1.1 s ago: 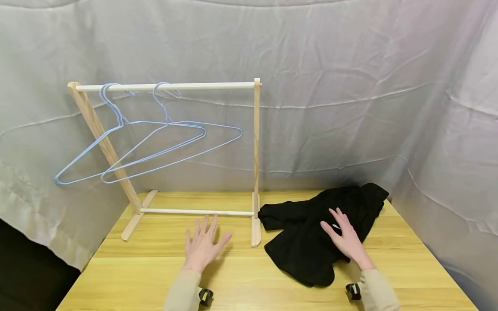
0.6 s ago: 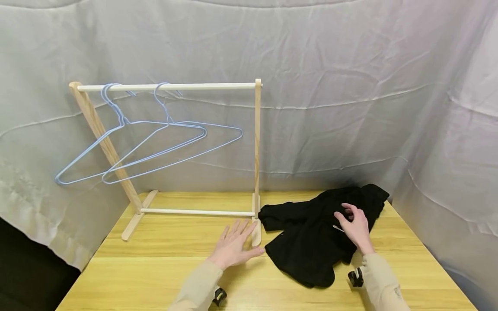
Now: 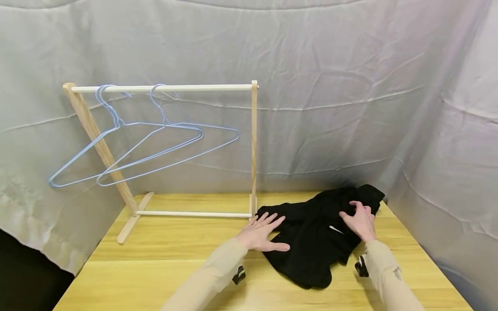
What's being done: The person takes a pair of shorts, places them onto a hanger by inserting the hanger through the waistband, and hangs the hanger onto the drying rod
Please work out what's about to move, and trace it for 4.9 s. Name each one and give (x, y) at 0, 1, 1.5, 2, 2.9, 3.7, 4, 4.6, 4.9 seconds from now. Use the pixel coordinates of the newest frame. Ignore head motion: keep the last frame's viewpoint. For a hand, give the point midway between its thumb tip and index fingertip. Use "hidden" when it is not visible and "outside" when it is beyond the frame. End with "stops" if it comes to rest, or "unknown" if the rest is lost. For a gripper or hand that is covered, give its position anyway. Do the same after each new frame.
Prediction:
black shorts with white drawstring: (317, 232) (318, 232) (315, 221) (299, 243) (303, 245) (298, 231) (281, 255) (285, 259) (285, 260)
left hand: (287, 231) (299, 229) (292, 207) (265, 232) (298, 216) (273, 194) (254, 223) (282, 222) (279, 224)
right hand: (347, 208) (344, 226) (349, 207) (344, 235) (358, 231) (361, 199) (345, 217) (341, 236) (342, 244)

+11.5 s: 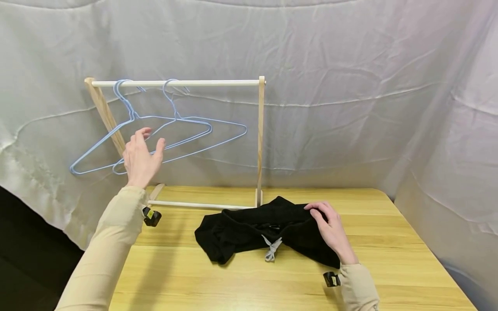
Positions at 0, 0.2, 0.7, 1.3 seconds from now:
left hand: (158, 134) (156, 135) (149, 138) (147, 134)

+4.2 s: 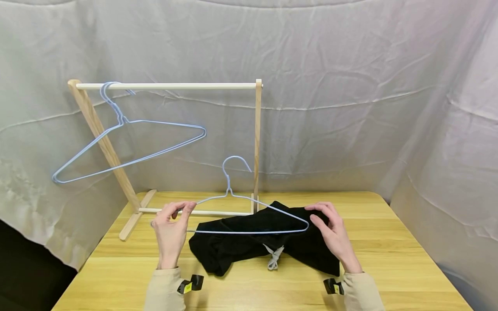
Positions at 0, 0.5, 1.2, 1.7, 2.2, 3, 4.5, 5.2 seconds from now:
black shorts with white drawstring: (268, 236) (268, 236) (269, 236) (270, 235) (271, 237) (272, 238) (272, 245) (275, 245)
light blue wire hanger: (230, 199) (236, 200) (254, 204) (265, 209) (275, 211) (280, 216) (302, 213) (329, 205)
left hand: (194, 204) (198, 206) (213, 211) (223, 214) (232, 216) (238, 221) (257, 218) (275, 253)
right hand: (310, 212) (311, 211) (313, 206) (314, 205) (315, 204) (316, 205) (306, 214) (331, 205)

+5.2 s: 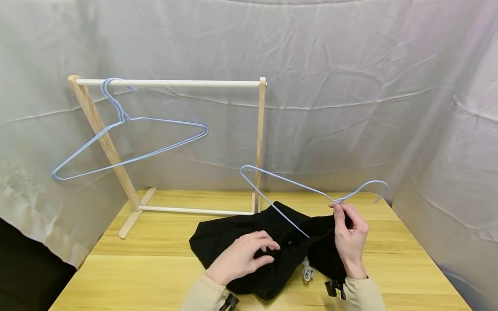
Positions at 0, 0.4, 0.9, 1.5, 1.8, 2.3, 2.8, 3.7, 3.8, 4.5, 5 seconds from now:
black shorts with white drawstring: (276, 245) (277, 246) (276, 245) (275, 242) (275, 240) (275, 240) (274, 236) (273, 236) (273, 236) (274, 239) (273, 243)
light blue wire hanger: (332, 206) (333, 205) (333, 204) (337, 205) (336, 204) (333, 205) (323, 207) (315, 215) (316, 215) (312, 220) (294, 221)
left hand: (277, 254) (284, 289) (263, 284) (245, 267) (244, 253) (236, 230) (227, 211) (220, 207) (221, 208) (228, 215) (244, 222)
right hand: (334, 206) (335, 205) (336, 205) (339, 205) (338, 206) (334, 208) (326, 210) (319, 219) (319, 220) (315, 226) (296, 225)

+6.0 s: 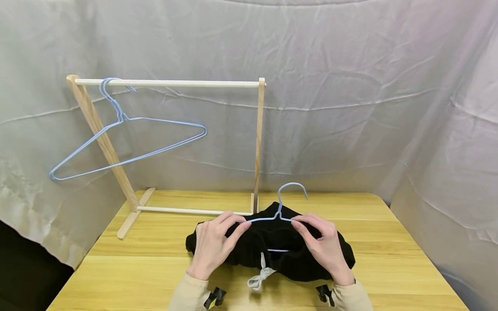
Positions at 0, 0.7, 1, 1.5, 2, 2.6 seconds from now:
black shorts with white drawstring: (271, 244) (268, 245) (267, 245) (266, 243) (263, 239) (261, 230)
light blue wire hanger: (277, 220) (270, 215) (269, 214) (265, 211) (252, 199) (237, 187)
left hand: (250, 224) (241, 220) (238, 221) (234, 218) (225, 213) (212, 206)
right hand: (294, 224) (300, 221) (300, 220) (304, 218) (318, 206) (334, 205)

